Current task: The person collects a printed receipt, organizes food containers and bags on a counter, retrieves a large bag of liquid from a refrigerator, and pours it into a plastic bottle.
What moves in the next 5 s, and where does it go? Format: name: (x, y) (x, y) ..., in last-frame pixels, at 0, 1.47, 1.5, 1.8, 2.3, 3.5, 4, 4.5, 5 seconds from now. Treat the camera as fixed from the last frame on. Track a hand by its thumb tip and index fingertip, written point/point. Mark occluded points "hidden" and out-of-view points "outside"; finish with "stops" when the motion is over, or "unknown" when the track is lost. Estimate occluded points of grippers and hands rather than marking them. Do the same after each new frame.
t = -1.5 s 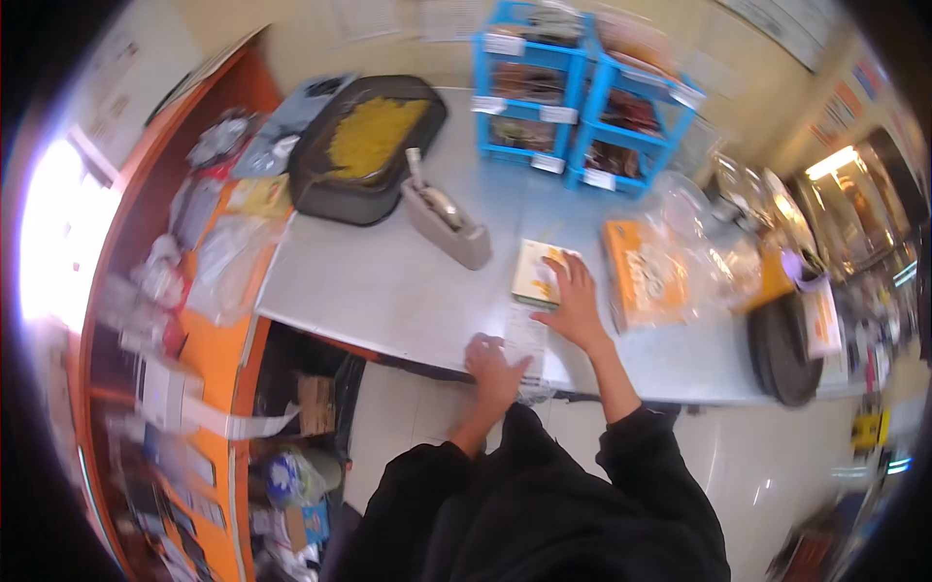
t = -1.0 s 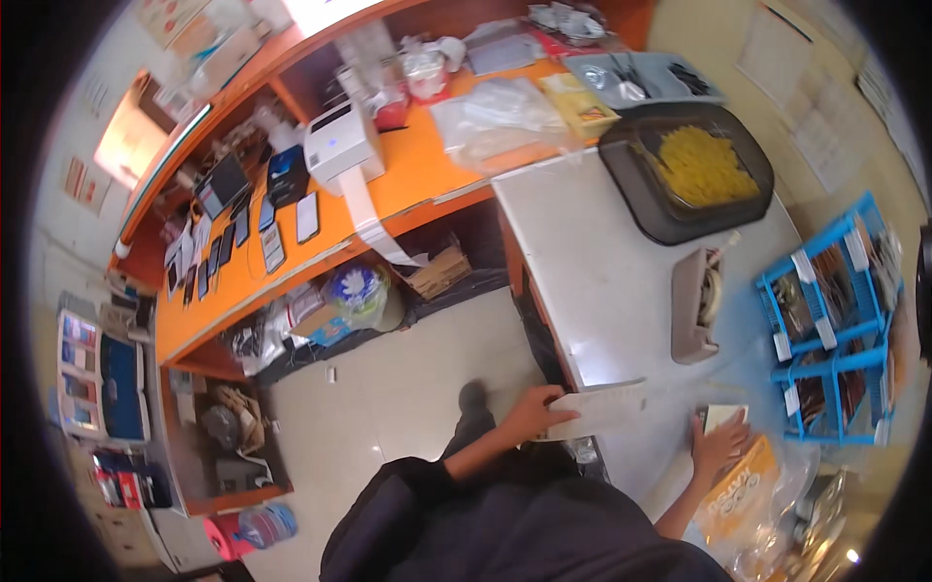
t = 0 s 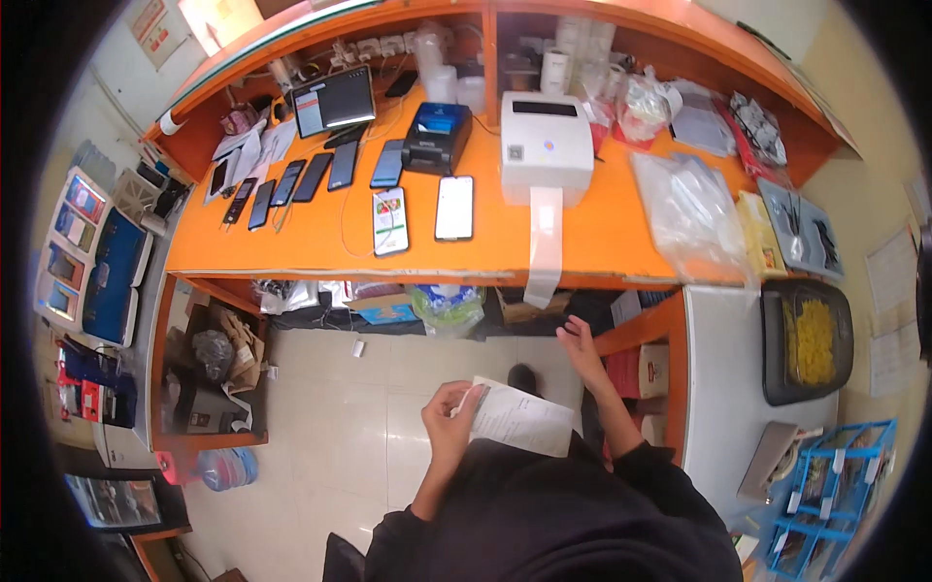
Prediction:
long printed receipt: (521, 419) (520, 326) (521, 326) (523, 316) (523, 318) (496, 538) outside outside outside
label printer paper strip: (545, 247) (568, 221) (570, 222) (570, 221) (550, 229) (558, 351) hidden hidden hidden
small white order label: hidden (563, 231) (564, 231) (560, 227) (537, 246) (545, 509) outside outside outside
left hand: (477, 390)/(471, 384) (511, 267)/(529, 258) (511, 267)/(528, 259) (530, 267)/(540, 253) (540, 275)/(545, 261) (483, 543)/(530, 512) outside outside outside
right hand: (558, 334)/(567, 322) (551, 253)/(569, 218) (551, 253)/(569, 218) (543, 259)/(565, 217) (545, 264)/(553, 235) (541, 518)/(555, 525) outside outside unknown

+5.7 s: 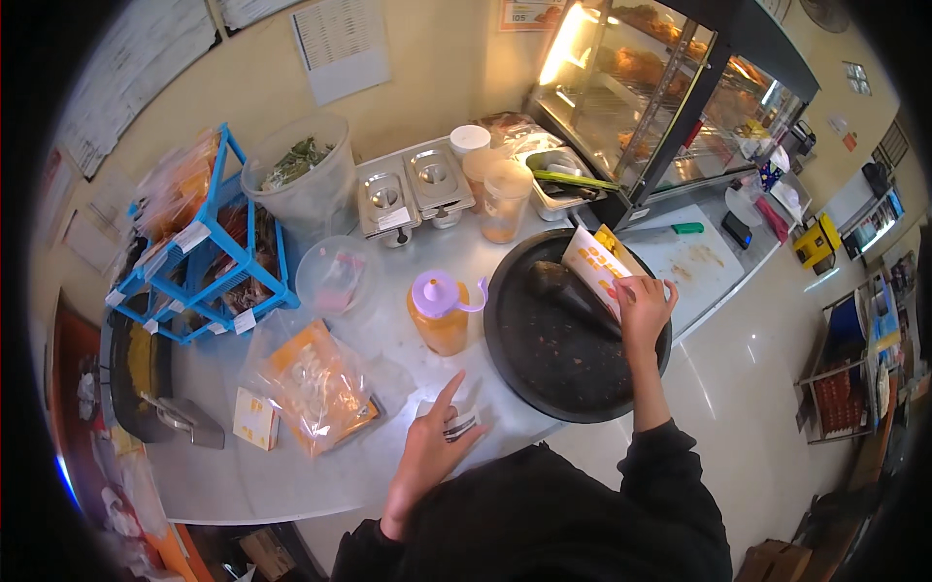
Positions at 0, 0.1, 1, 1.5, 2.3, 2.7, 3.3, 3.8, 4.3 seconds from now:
long printed receipt: (460, 426) (459, 429) (475, 436) (401, 518) outside outside outside outside outside
left hand: (484, 432)/(458, 373) (485, 435)/(459, 376) (507, 441)/(475, 395) (386, 515)/(373, 495) outside outside outside outside outside
right hand: (617, 288)/(622, 287) (621, 286)/(625, 284) (499, 432)/(492, 411) (392, 490)/(383, 461) outside (193, 576)/(186, 570) (237, 581)/(235, 572) outside outside

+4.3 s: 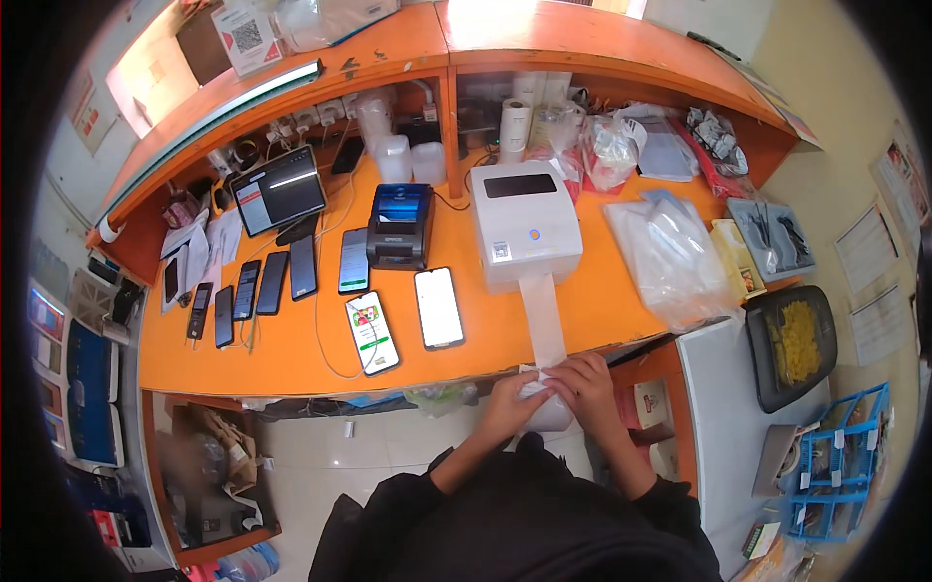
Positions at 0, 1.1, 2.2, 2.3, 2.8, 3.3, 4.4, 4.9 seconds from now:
long printed receipt: (548, 413) (490, 433) (343, 519) (311, 523) (243, 478) (229, 430) stops
label printer paper strip: (543, 320) (521, 344) (552, 330) stops
small white order label: (536, 383) hidden (282, 467) (252, 478) (213, 467) (203, 432) (201, 434) (204, 424)
left hand: (549, 391)/(547, 378) (500, 402)/(494, 383) (324, 489)/(294, 468) (288, 494)/(262, 477) (234, 467)/(228, 464) (229, 426)/(217, 425) (225, 420)/(217, 426) (226, 426)/(211, 410)
right hand: (551, 386)/(552, 372) (613, 321)/(617, 319) (303, 399)/(299, 383) (282, 364)/(275, 341) (325, 222)/(318, 212) (321, 213)/(314, 201) (284, 253)/(278, 243) (205, 387)/(207, 389)

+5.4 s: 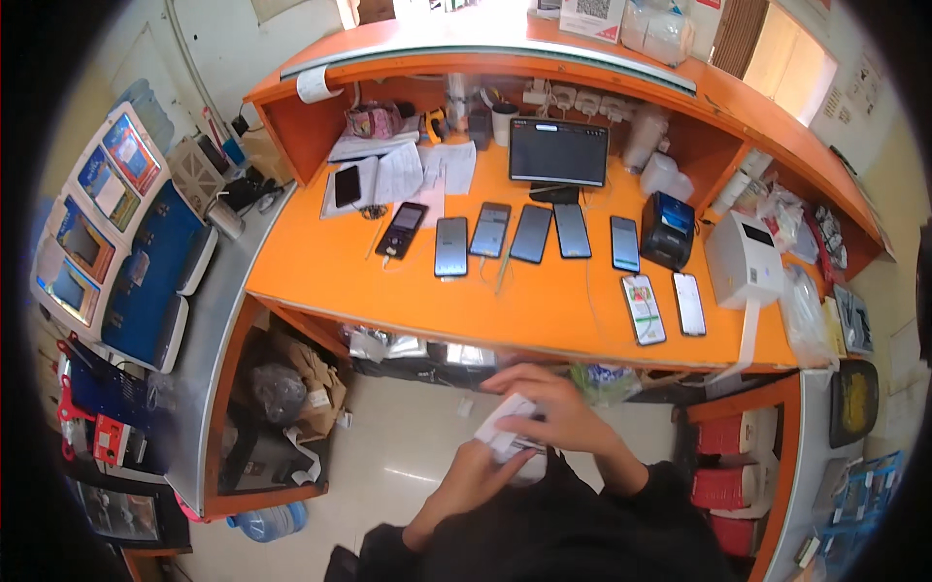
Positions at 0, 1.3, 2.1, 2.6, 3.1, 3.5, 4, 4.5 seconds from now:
clear plastic bag holding an orange katsu box: hidden outside outside outside outside (777, 581) outside outside

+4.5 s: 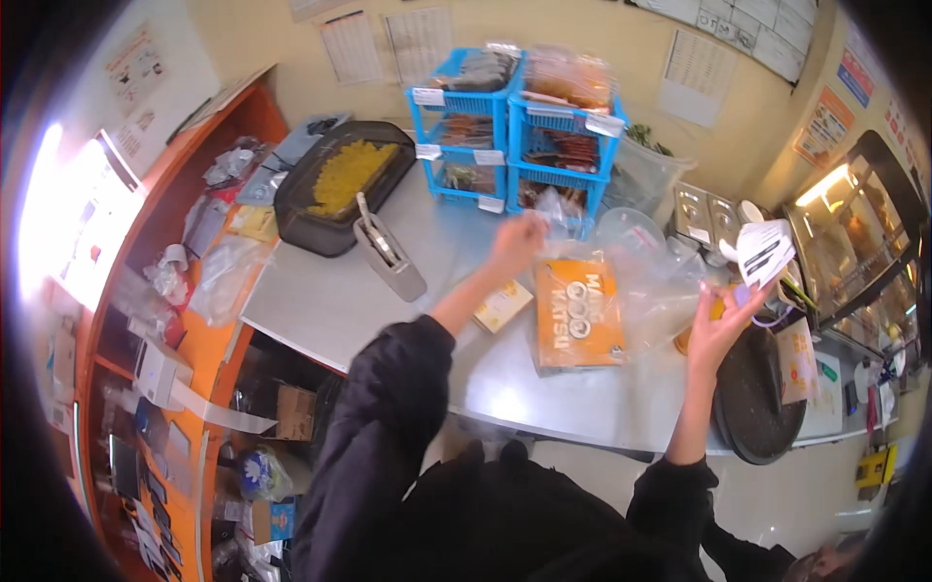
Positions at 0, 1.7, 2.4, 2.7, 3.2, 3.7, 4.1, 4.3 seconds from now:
long printed receipt: (765, 255) (415, 352) (407, 348) (397, 344) (400, 346) (404, 348) (405, 322) (398, 327)
left hand: (542, 227)/(545, 232) (412, 305)/(402, 281) (409, 290)/(406, 265) (408, 286)/(410, 272) (414, 285)/(417, 274) (418, 286)/(419, 273) (422, 312)/(421, 285) (456, 335)/(459, 305)
right hand: (706, 288)/(768, 276) (435, 294)/(445, 293) (419, 299)/(433, 295) (418, 291)/(432, 296) (420, 292)/(438, 288) (412, 306)/(447, 283) (490, 359)/(512, 343) (539, 387)/(565, 380)

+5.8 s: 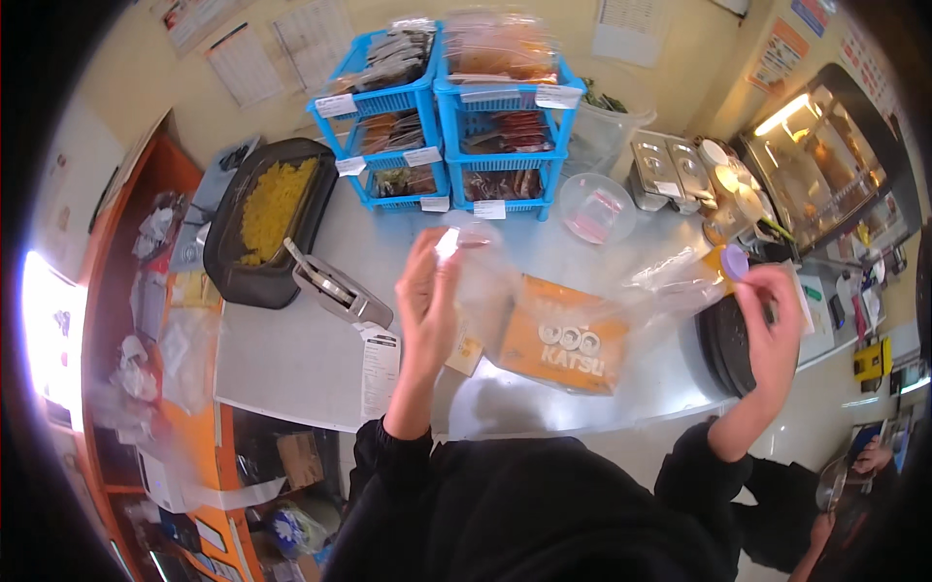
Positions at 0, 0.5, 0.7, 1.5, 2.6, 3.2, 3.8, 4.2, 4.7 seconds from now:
left hand: (447, 245)/(470, 241) (414, 363)/(386, 339) (383, 409)/(345, 389) (384, 414)/(376, 387) stops
right hand: (741, 292)/(742, 285) (509, 384)/(504, 376) (476, 418)/(469, 411) (448, 418)/(445, 414) (459, 416)/(455, 411) stops

